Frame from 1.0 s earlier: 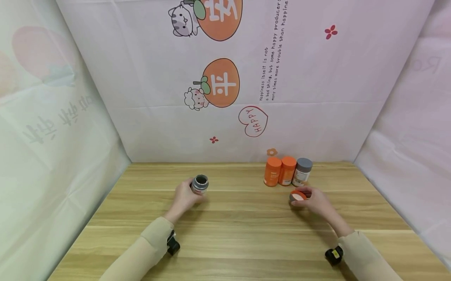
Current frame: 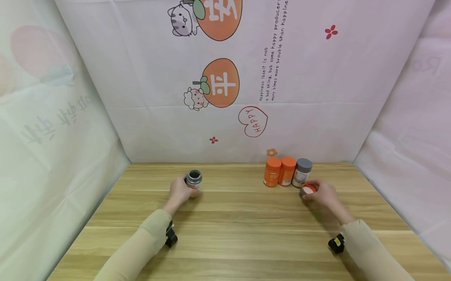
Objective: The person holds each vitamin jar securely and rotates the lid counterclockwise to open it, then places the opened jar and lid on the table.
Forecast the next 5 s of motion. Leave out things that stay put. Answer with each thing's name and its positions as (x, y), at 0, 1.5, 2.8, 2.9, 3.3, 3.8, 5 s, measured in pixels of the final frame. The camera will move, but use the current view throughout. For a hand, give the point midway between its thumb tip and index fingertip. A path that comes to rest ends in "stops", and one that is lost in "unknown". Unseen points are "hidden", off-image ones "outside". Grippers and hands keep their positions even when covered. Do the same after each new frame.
open gray vitamin jar with white label: (193, 180) (188, 174) (183, 172) stops
gray lid with orange and white interior: (308, 190) (317, 181) stops
left hand: (201, 185) (195, 178) (189, 174) stops
right hand: (310, 190) (320, 180) (322, 178) (322, 177) (321, 177) (322, 177) (325, 180)

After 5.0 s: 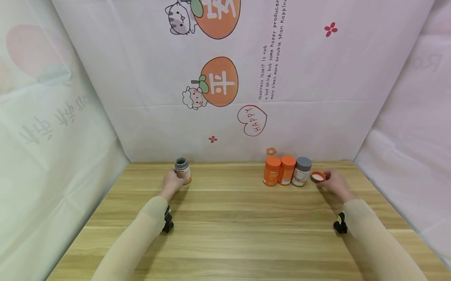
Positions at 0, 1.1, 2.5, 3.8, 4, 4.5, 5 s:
left hand: (187, 176) (195, 187) (225, 185) (249, 178) (252, 178) (260, 176) (269, 174)
right hand: (325, 179) (326, 189) (302, 194) (296, 193) (295, 193) (292, 193) unknown

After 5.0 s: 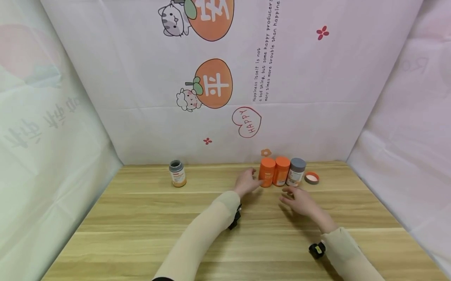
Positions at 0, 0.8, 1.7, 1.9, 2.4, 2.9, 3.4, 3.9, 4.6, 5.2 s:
orange vitamin jar with orange lid: (266, 173) (266, 172) (264, 176) (262, 176) (260, 177) (255, 179) (252, 183) (249, 188) (248, 196) (246, 201)
left hand: (264, 176) (272, 175) (269, 179) (266, 179) (263, 181) (258, 183) (254, 188) (252, 192) (250, 200) (249, 205)

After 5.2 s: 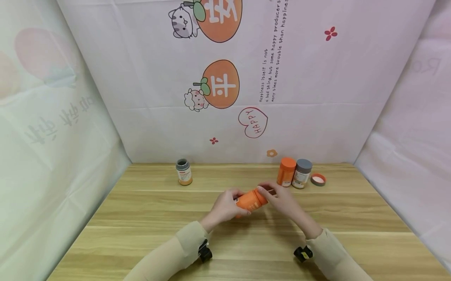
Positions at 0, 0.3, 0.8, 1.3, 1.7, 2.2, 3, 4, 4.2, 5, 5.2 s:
orange vitamin jar with orange lid: (251, 201) (249, 203) (247, 206) (248, 207) (248, 207) (248, 207) (247, 207) (246, 209) (246, 208) (248, 205) (248, 205)
right hand: (262, 187) (260, 190) (256, 194) (256, 196) (257, 196) (256, 197) (257, 196) (258, 199) (258, 198) (260, 192) (260, 193)

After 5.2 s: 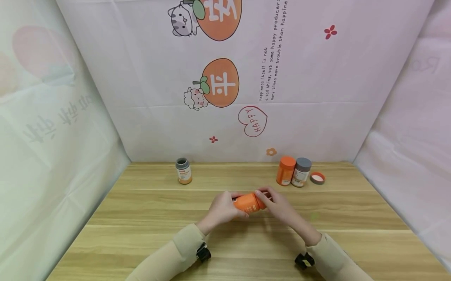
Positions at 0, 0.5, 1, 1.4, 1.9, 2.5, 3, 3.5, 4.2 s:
right hand: (260, 192) (260, 193) (259, 196) (259, 199) (261, 203) (261, 199) (261, 193) stops

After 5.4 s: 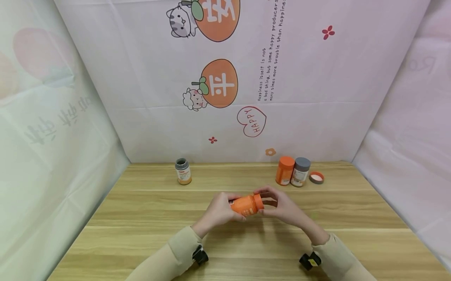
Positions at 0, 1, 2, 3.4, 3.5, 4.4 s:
right hand: (260, 202) (260, 193) (261, 197) (262, 205) (262, 204) (262, 196)

